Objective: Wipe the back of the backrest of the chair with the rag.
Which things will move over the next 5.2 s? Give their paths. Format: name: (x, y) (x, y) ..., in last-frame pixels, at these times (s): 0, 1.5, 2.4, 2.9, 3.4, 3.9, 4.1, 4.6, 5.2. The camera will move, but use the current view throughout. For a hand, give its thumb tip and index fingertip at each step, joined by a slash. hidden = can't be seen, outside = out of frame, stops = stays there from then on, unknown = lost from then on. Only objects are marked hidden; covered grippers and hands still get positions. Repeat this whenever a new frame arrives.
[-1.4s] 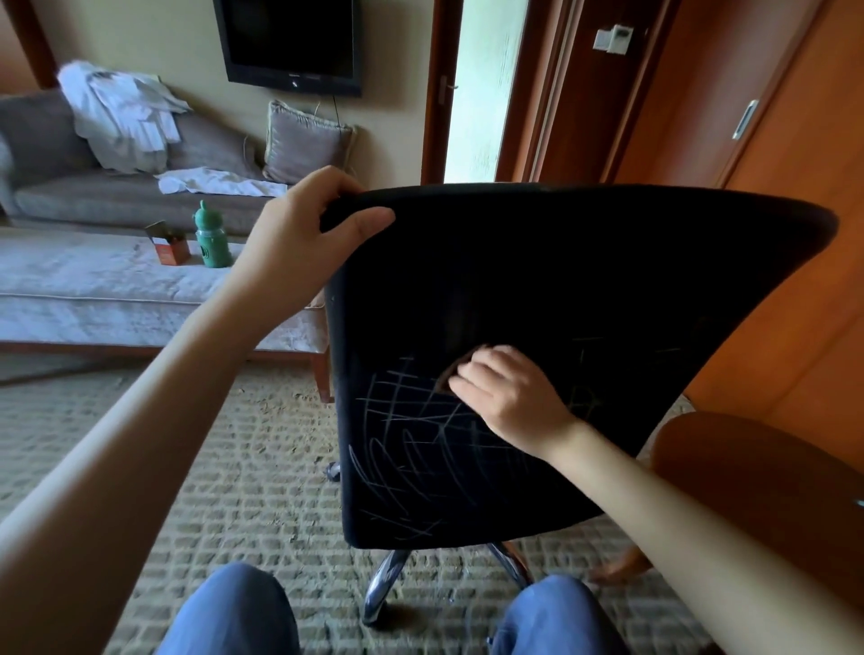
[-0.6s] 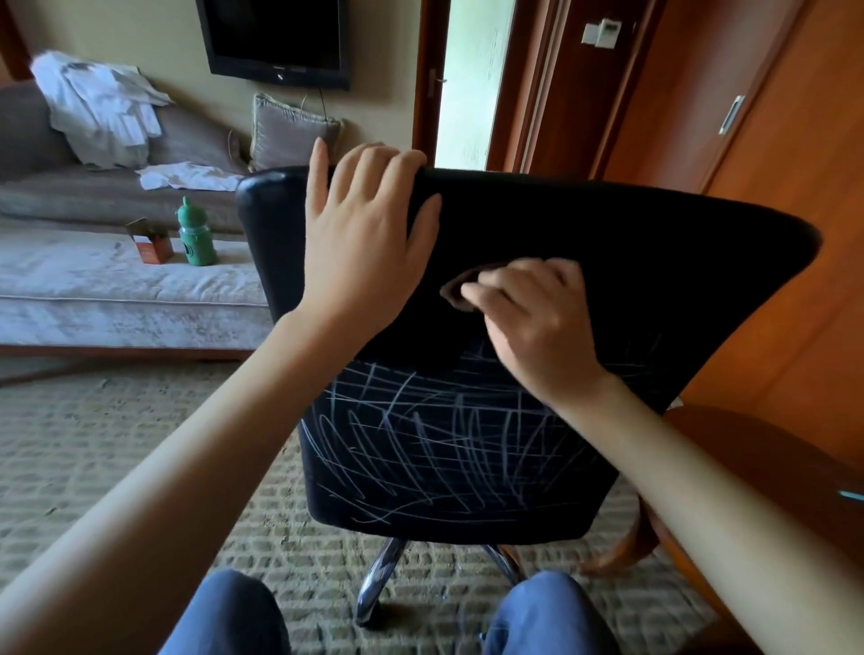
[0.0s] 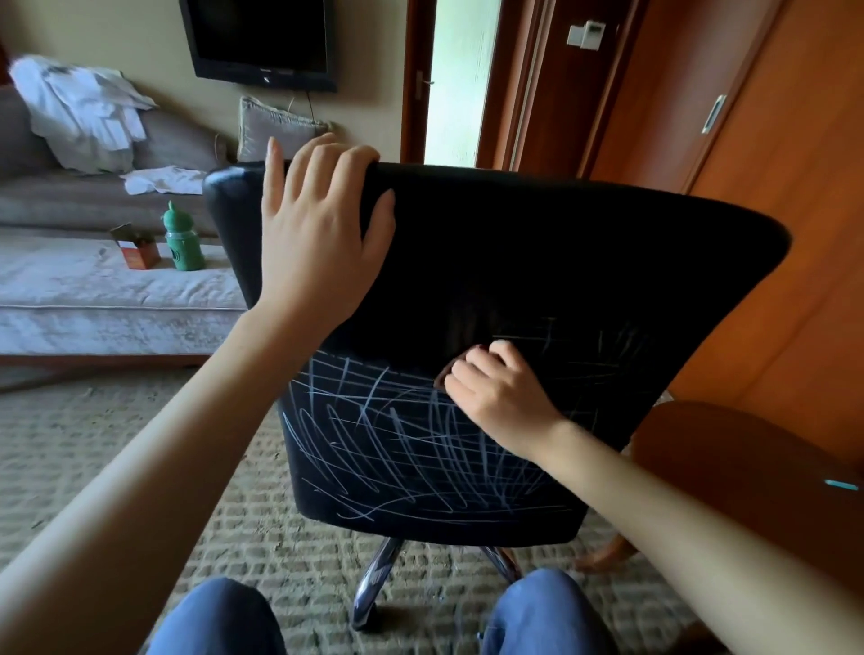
small reddish-brown rag: (450, 373) (495, 364) (549, 388) (592, 369) (636, 350) (633, 357) (599, 395) (559, 402) (513, 433)
left hand: (378, 185)/(359, 159) (309, 181)/(298, 147) (308, 180)/(297, 142) (582, 240)/(583, 183) (584, 232)/(584, 175) (581, 232)/(580, 173) (582, 231)/(582, 172) (573, 235)/(580, 172) (568, 237)/(592, 169)
right hand: (469, 363)/(467, 381) (515, 359)/(509, 368) (583, 374)/(566, 383) (627, 362)/(600, 364) (682, 343)/(647, 341) (676, 350)/(645, 348) (629, 390)/(607, 391) (584, 397)/(568, 398) (540, 428)/(525, 437)

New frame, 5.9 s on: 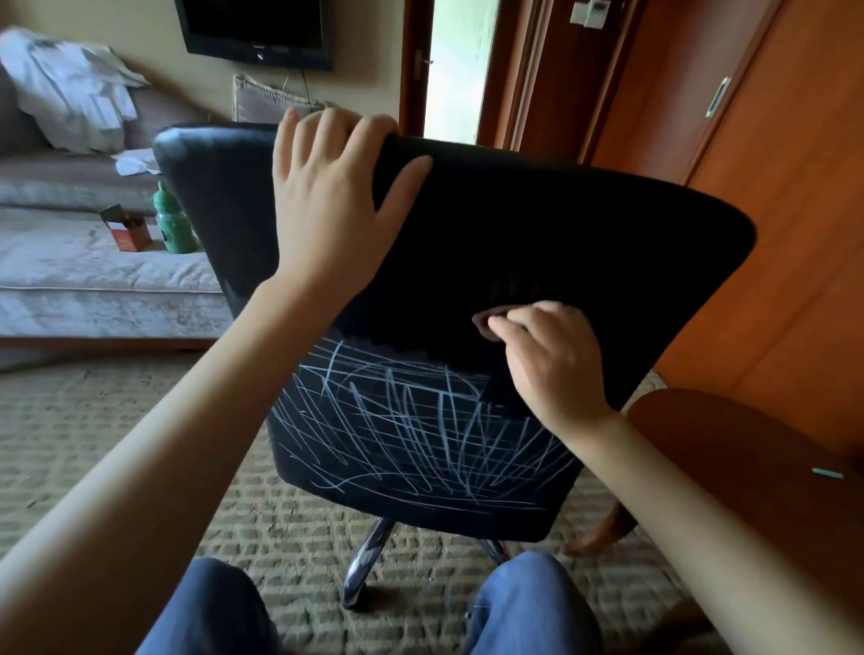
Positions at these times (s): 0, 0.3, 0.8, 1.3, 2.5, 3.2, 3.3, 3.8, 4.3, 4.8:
black swivel office chair: (443, 327) (445, 329) (448, 325) (452, 324) (457, 324) (466, 324) (469, 324) (464, 321) (463, 319) (456, 330)
small reddish-brown rag: (491, 319) (474, 372) (449, 364) (424, 330) (410, 413) (388, 348) (384, 342) (365, 339) (341, 337) (338, 353)
left hand: (417, 146)/(379, 125) (432, 156)/(396, 134) (439, 161)/(403, 137) (442, 161)/(406, 138) (351, 146)/(304, 136) (411, 166)/(364, 145) (413, 167)/(367, 147) (405, 170)/(369, 143) (292, 170)/(271, 143) (333, 184)/(313, 159)
right hand: (519, 313)/(507, 318) (488, 365)/(485, 375) (470, 355)/(462, 362) (447, 319)/(440, 331) (434, 408)/(429, 421) (413, 338)/(401, 348) (411, 330)/(397, 339) (383, 330)/(381, 342) (362, 332)/(354, 342) (351, 347)/(351, 355)

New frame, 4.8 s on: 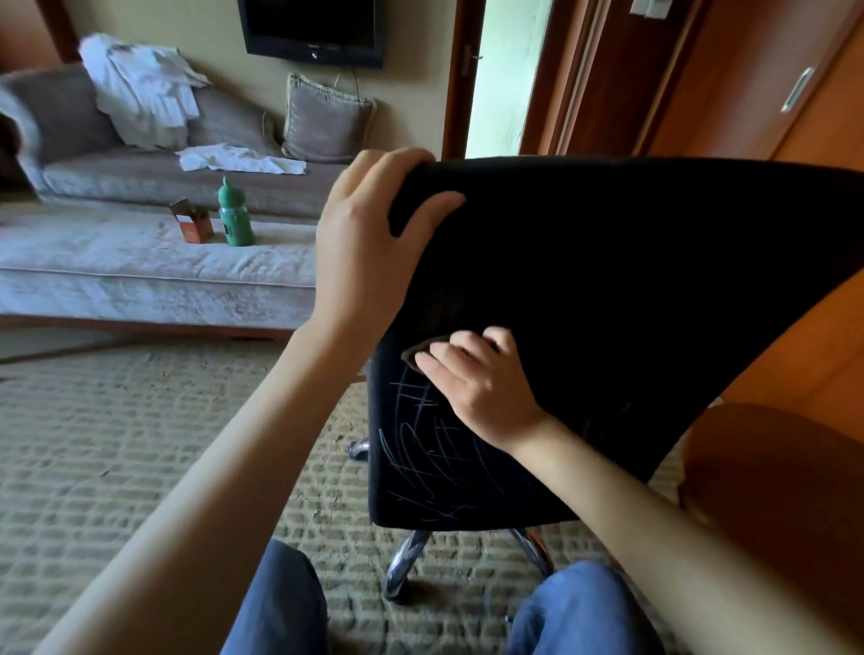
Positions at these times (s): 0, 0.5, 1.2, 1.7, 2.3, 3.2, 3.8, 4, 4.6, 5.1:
black swivel office chair: (560, 335) (573, 339) (526, 348) (514, 345) (520, 381) (569, 379) (560, 354) (560, 360) (573, 339) (572, 321)
small reddish-brown rag: (420, 351) (396, 341) hidden hidden (383, 260) (451, 445) (566, 442) (659, 435) (721, 380) (682, 403)
left hand: (446, 183)/(423, 158) (457, 187)/(435, 157) (443, 189)/(444, 156) (427, 187)/(443, 155) (452, 186)/(471, 178) (456, 211)/(458, 175) (359, 234)/(309, 188) (580, 296)/(603, 238) (727, 200)/(674, 154) (754, 223)/(716, 160)
right hand: (433, 346)/(432, 354) (422, 337)/(413, 348) (401, 439)/(404, 447) (369, 401)/(378, 404) (401, 236)/(394, 249) (455, 412)/(461, 424) (567, 416)/(559, 429) (650, 436)/(662, 416) (745, 396)/(741, 367) (703, 406)/(695, 391)

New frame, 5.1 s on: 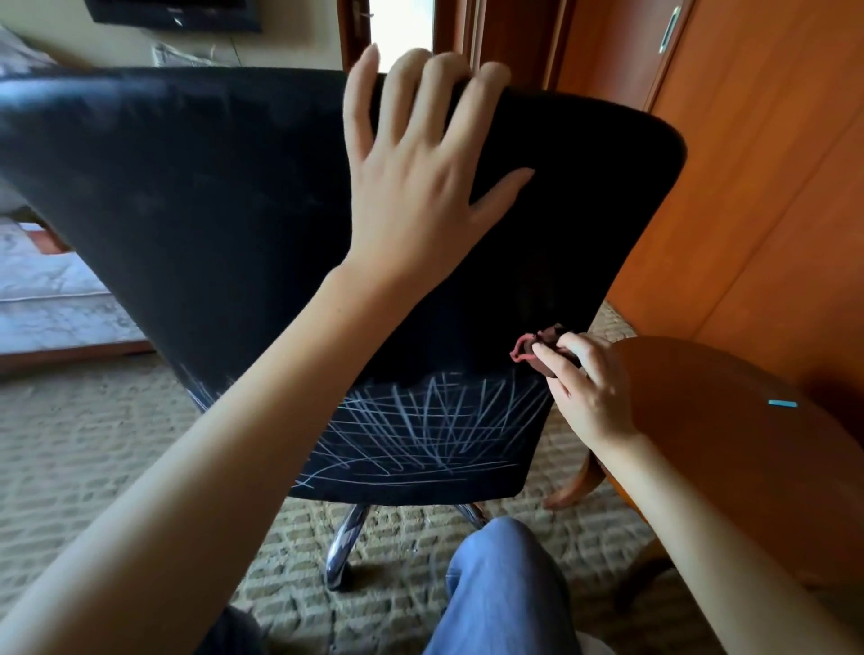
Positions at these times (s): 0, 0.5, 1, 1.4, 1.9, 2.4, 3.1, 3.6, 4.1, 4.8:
black swivel office chair: (371, 284) (376, 287) (360, 294) (345, 297) (337, 296) (331, 298) (359, 298) (379, 292) (383, 296) (389, 294)
small reddish-brown rag: (539, 350) (550, 343) (505, 412) (462, 413) (436, 430) (416, 437) (366, 383) (347, 392) (351, 394) (346, 414)
left hand: (522, 149)/(478, 82) (506, 135)/(471, 80) (479, 138)/(441, 82) (445, 139)/(406, 74) (439, 142)/(404, 72) (429, 148)/(404, 72) (252, 346)/(189, 283) (132, 310)/(64, 285) (164, 324)/(146, 287) (192, 346)/(153, 283)
right hand: (560, 349)/(546, 335) (564, 352)/(563, 333) (532, 411)/(513, 393) (468, 412)/(464, 411) (446, 419)/(444, 425) (433, 431)/(428, 438) (398, 368)/(384, 360) (369, 374)/(360, 372) (378, 380)/(364, 377) (362, 396)/(362, 402)

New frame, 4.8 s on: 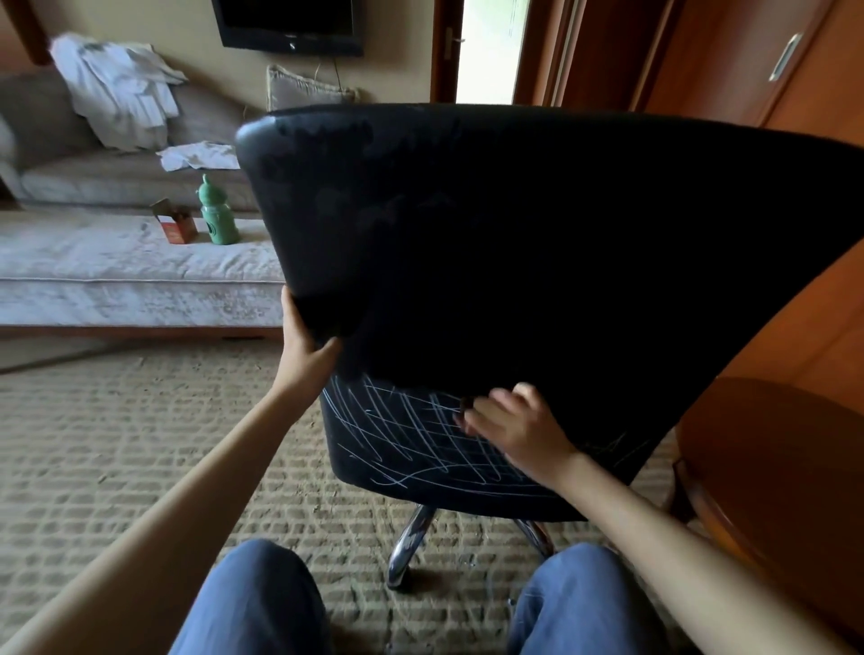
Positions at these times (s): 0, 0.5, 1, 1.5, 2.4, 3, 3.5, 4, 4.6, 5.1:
black swivel office chair: (520, 308) (524, 317) (520, 315) (515, 313) (496, 311) (509, 312) (496, 302) (501, 291) (504, 290) (501, 296)
small reddish-brown rag: (467, 417) hidden hidden hidden hidden hidden hidden (322, 412) (551, 451) (576, 440)
left hand: (342, 337)/(313, 279) (341, 334)/(309, 277) (329, 343)/(320, 292) (323, 349)/(320, 289) (295, 358)/(313, 306) (316, 440)/(329, 403) (319, 438)/(328, 407) (316, 447)/(333, 418) (343, 393)/(338, 365) (360, 382)/(334, 365)
right hand: (489, 402)/(478, 408) (471, 447)/(467, 451) (449, 438)/(447, 447) (447, 424)/(433, 436) (417, 437)/(410, 442) (379, 435)/(385, 444) (352, 430)/(363, 438) (331, 414)/(341, 426) (539, 468)/(559, 445) (563, 446)/(570, 442)

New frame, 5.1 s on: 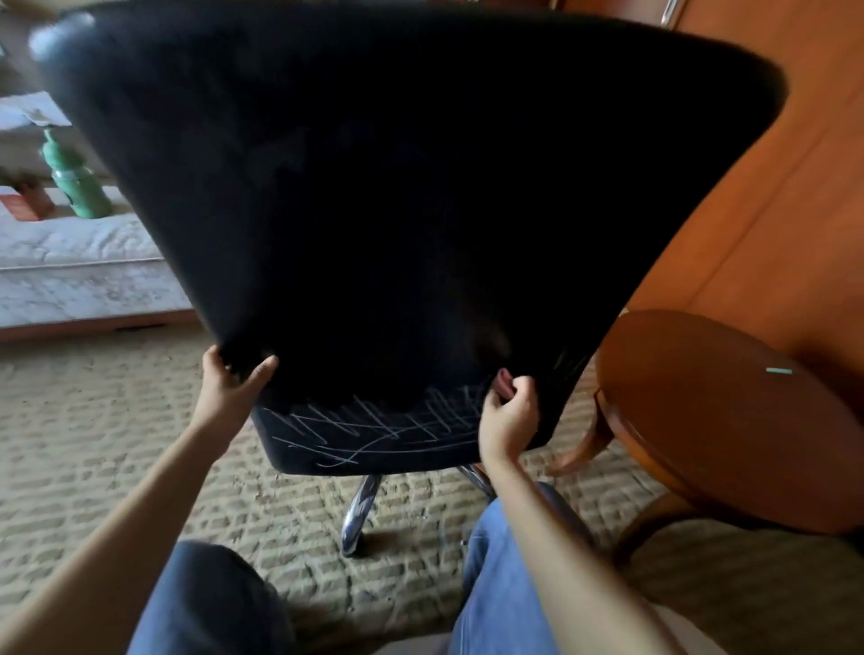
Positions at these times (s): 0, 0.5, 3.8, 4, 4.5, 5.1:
small reddish-brown rag: (505, 386) (600, 346) (491, 424) (410, 442) (443, 412) (436, 410)
left hand: (273, 359)/(240, 344) (269, 360)/(242, 345) (270, 364)/(242, 363) (276, 369)/(243, 366) (297, 380)/(256, 379) (309, 388)/(266, 387)
right hand: (493, 395)/(500, 389) (590, 355)/(598, 347) (490, 427)/(493, 423) (406, 442)/(412, 437) (429, 421)/(433, 414) (436, 421)/(433, 405)

